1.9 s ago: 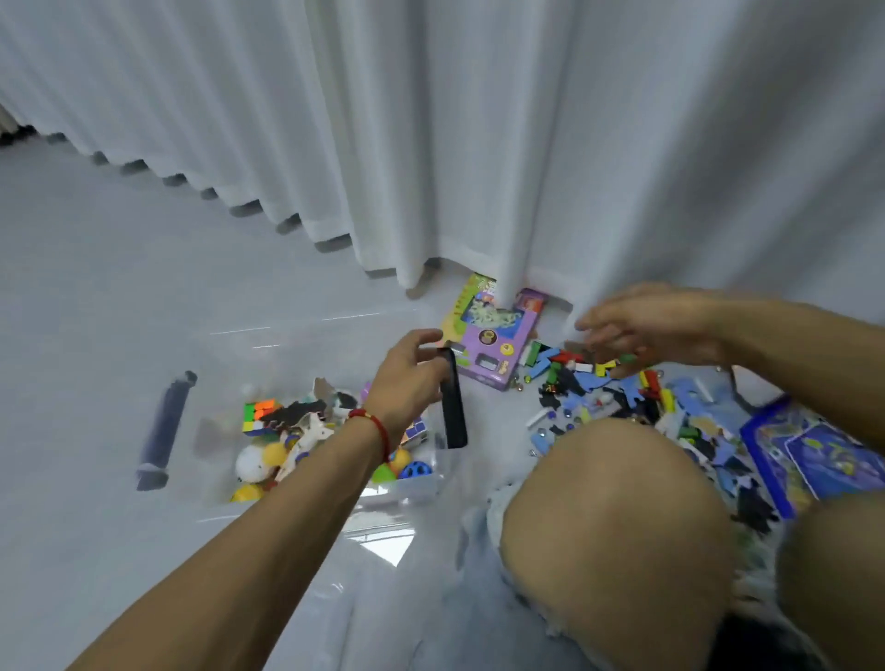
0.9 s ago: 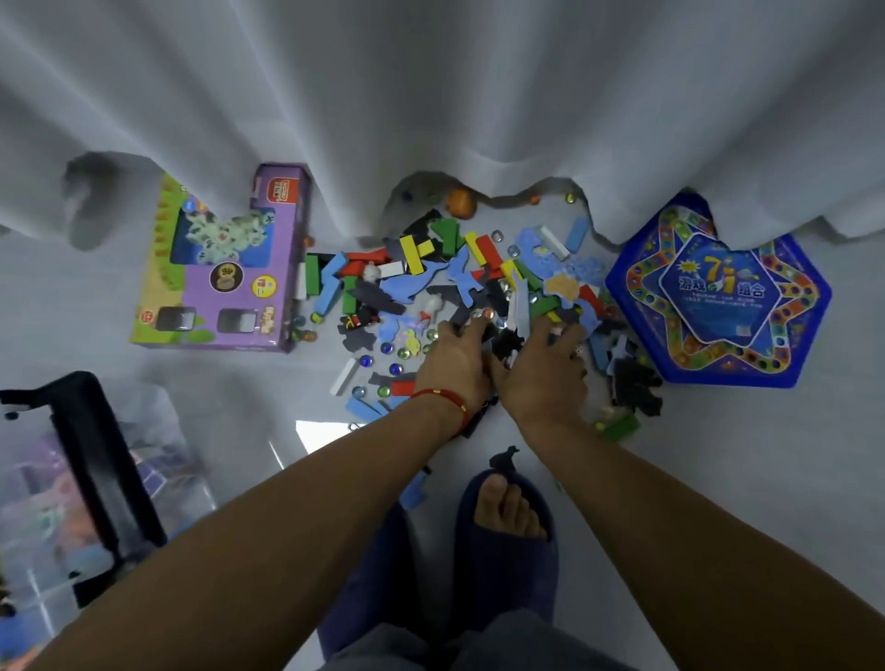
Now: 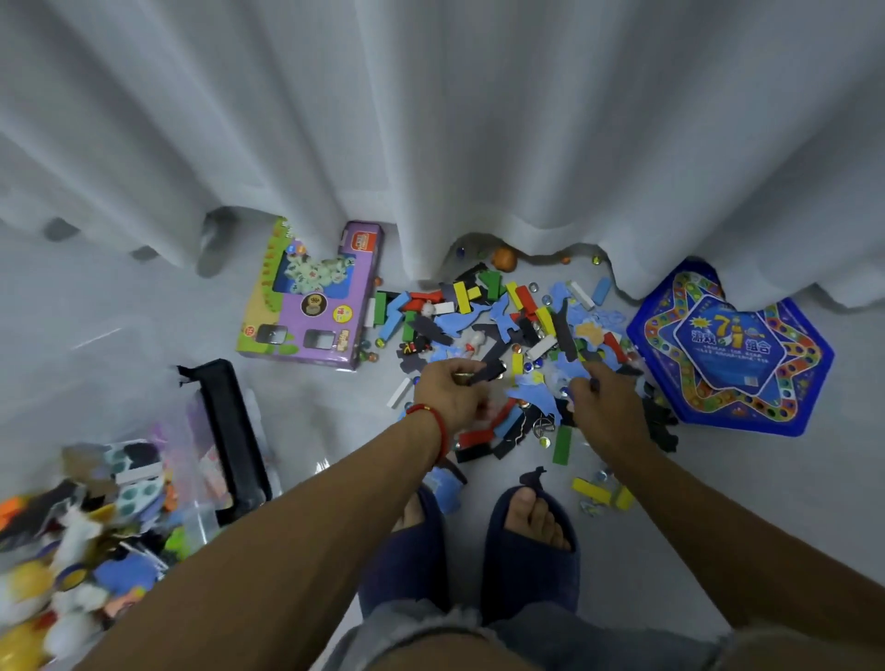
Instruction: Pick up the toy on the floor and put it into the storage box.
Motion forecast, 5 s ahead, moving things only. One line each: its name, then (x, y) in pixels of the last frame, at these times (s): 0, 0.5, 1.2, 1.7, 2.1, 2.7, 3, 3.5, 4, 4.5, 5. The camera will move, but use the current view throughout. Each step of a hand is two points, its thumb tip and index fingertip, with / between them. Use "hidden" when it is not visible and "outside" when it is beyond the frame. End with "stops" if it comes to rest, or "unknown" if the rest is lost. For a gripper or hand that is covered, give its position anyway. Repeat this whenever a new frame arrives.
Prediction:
handful of dark flat puzzle pieces: (484, 372) outside hidden hidden hidden hidden hidden hidden hidden hidden hidden
handful of blue and black animal cutouts: (568, 353) (113, 393) hidden hidden hidden hidden hidden hidden hidden hidden hidden
handful of red, blue and black blocks with a yellow piece: hidden hidden hidden (508, 422) (508, 432) (523, 405) (536, 398) (533, 398) (501, 396) outside hidden
dark grey animal cutout: hidden hidden hidden (492, 358) (492, 358) (492, 358) (492, 358) (470, 345) (380, 334) outside hidden
left hand: (483, 392)/(486, 377) (1, 508)/(18, 489) (262, 463)/(276, 429) (445, 480)/(455, 446) (464, 491)/(469, 430) (457, 468)/(451, 419) (464, 449)/(456, 414) (488, 383)/(468, 339) (422, 344)/(409, 331) outside (171, 476)/(200, 431)
right hand: (577, 377)/(582, 370) (111, 419)/(143, 436) (488, 377)/(507, 389) (518, 461)/(512, 416) (521, 457)/(497, 421) (515, 413)/(518, 400) (532, 385)/(539, 394) (525, 377)/(512, 388) (486, 367)/(471, 381) outside (377, 362)/(394, 358)

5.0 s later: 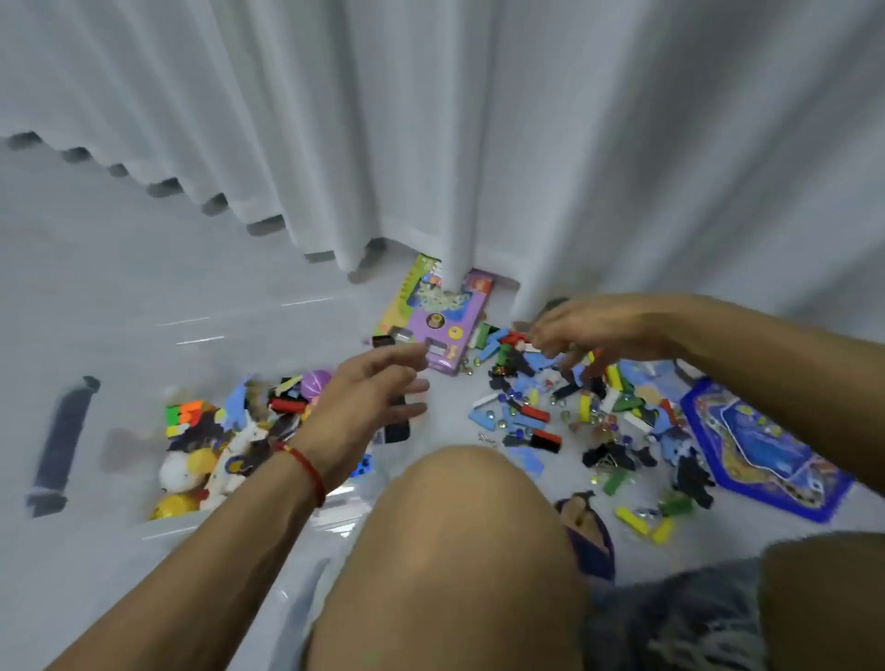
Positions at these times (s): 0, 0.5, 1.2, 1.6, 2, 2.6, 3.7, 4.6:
small black penguin cutout: (582, 495) (582, 495) (587, 496) hidden hidden hidden hidden (565, 489)
yellow block: (632, 520) (632, 520) (629, 530) (665, 547) hidden hidden hidden hidden
left hand: (408, 376)/(426, 355) (533, 458)/(543, 439) (579, 490)/(603, 485) (577, 488)/(606, 483) (611, 495)/(622, 491) (591, 465)/(601, 471) (601, 479)/(595, 473) (582, 470)/(596, 477)
right hand: (534, 343)/(534, 348) (631, 502)/(636, 487) (630, 530)/(634, 529) (656, 545)/(665, 535) (634, 534)/(646, 550) (665, 514)/(675, 531) (632, 510)/(655, 522) (635, 503)/(639, 503)

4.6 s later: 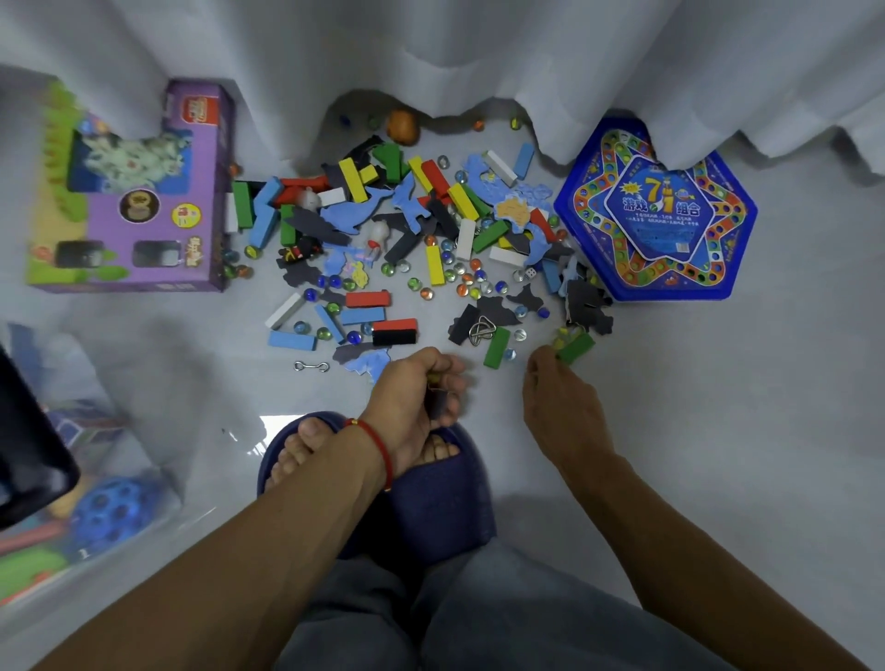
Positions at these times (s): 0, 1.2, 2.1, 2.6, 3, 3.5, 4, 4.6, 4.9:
small black penguin cutout: (436, 398) outside hidden hidden hidden hidden hidden hidden hidden
light blue block: (292, 340) (292, 340) (292, 340) (307, 347) (311, 375) hidden hidden hidden (316, 361)
red block bunched with flat cutouts: (394, 325) (394, 325) (394, 325) (389, 338) (404, 351) (395, 343) (422, 355) (460, 372) (465, 373)
right hand: (530, 369)/(535, 365) outside (424, 350)/(421, 325) (372, 394)/(398, 341) (400, 402)/(399, 349) (380, 386)/(383, 348) (411, 373)/(392, 342) (444, 327)/(431, 352) (438, 329)/(419, 356)

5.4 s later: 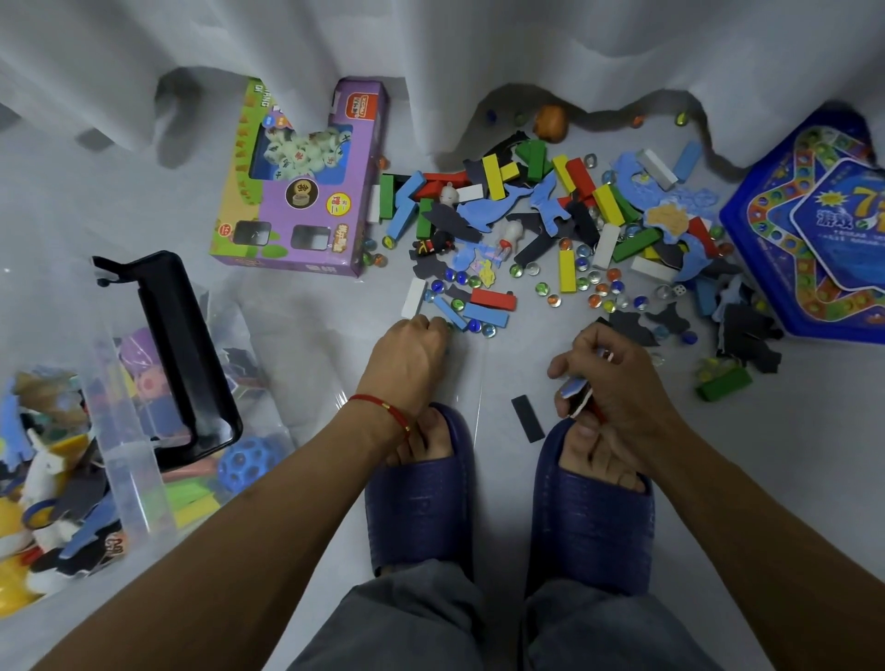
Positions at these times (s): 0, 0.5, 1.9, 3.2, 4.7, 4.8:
black block: (527, 418) (496, 415) hidden hidden hidden hidden
light blue block: (449, 313) (449, 313) (449, 313) (451, 336) (438, 348) (434, 344)
red and blue block pair: (489, 307) (489, 307) (489, 307) (486, 331) (519, 341) (521, 343)
left hand: (449, 342)/(446, 321) (441, 371)/(448, 376) (395, 337)/(404, 313) (450, 334)/(445, 314) (424, 344)/(430, 330) (421, 346)/(426, 332)
right hand: (567, 365)/(575, 366) (512, 404)/(525, 404) (518, 322)/(525, 298) (486, 353)/(488, 314) (513, 351)/(513, 339) (515, 353)/(515, 343)

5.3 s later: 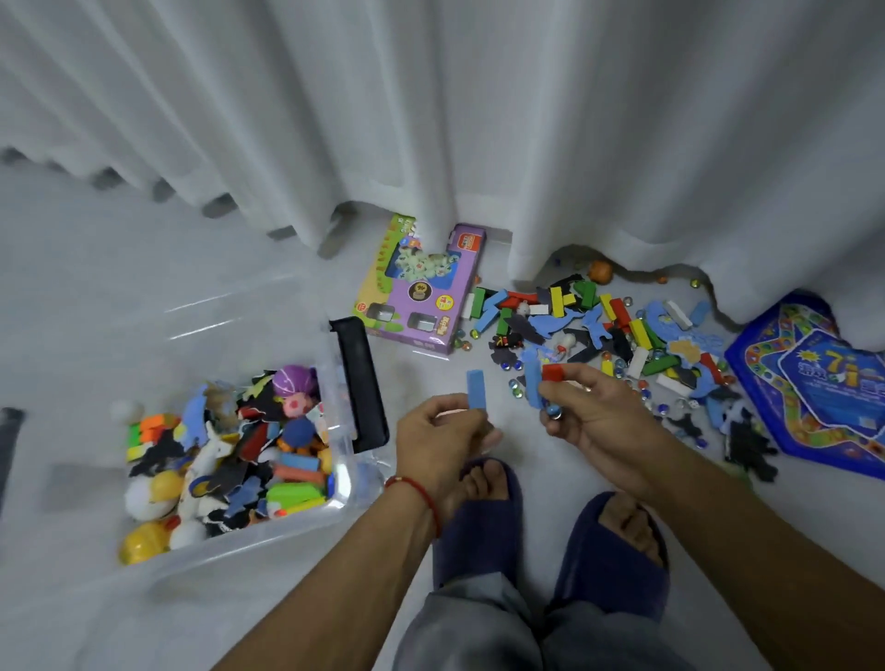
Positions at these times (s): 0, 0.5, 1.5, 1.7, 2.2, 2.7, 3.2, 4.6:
red and blue block pair: (541, 375) (179, 406) hidden hidden hidden hidden hidden hidden
white block: hidden (431, 486) (543, 408) hidden hidden hidden hidden hidden
green block: (653, 453) (653, 453) (653, 453) (662, 449) (660, 456) (681, 471) (669, 487) hidden
black pieces with a metal wire puzzle: (643, 431) (643, 431) (643, 431) (643, 431) (648, 432) (626, 447) (620, 442) hidden
left hand: (483, 421)/(476, 404) (177, 422)/(198, 423) (516, 401)/(529, 389) (590, 438)/(607, 416) (640, 442)/(629, 414) (604, 451)/(607, 425) (596, 447)/(601, 433) (388, 380)/(407, 371)
right hand: (537, 388)/(535, 377) (220, 354)/(247, 345) (543, 434)/(545, 411) (655, 448)/(672, 436) (656, 459)/(670, 446) (672, 469)/(673, 456) (662, 461)/(657, 458) (645, 365)/(641, 377)

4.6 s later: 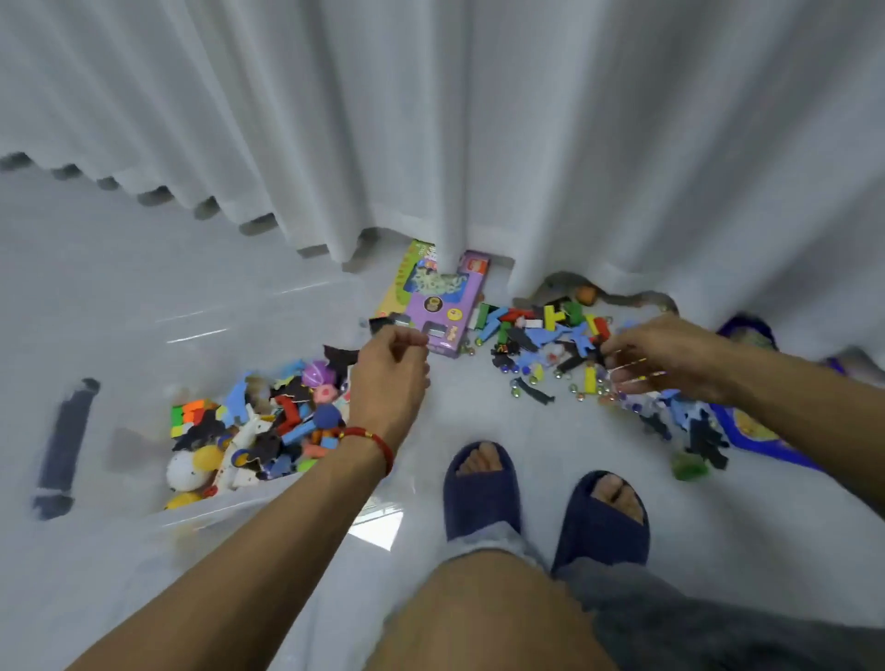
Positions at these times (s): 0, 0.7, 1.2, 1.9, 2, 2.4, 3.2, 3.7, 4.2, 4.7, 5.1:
green block with a marble and picture piece: (689, 468) hidden hidden (686, 488) (684, 484) (673, 462) (601, 429) (600, 433) (604, 437) stops
stack of black and blue animal cutouts: (707, 441) (707, 441) (707, 441) (707, 441) (707, 441) (707, 441) (685, 428) (689, 453) (686, 472) (689, 482) (686, 479)
left hand: (416, 353)/(430, 346) (605, 435)/(619, 433) (616, 441)/(629, 438) (618, 434)/(634, 431) (618, 434)/(637, 430) (631, 425)/(643, 424) (605, 402)/(621, 417) (605, 405)/(625, 424) (609, 407)/(633, 429) stops
right hand: (609, 349)/(607, 361) (659, 437)/(701, 450) (657, 439)/(678, 432) (678, 477)/(688, 476) (677, 475)/(687, 474) (664, 457)/(660, 460) (670, 428)/(697, 407) (676, 449)/(700, 438) (668, 469)/(701, 467) (706, 517)/(713, 492) (732, 482)/(744, 474)

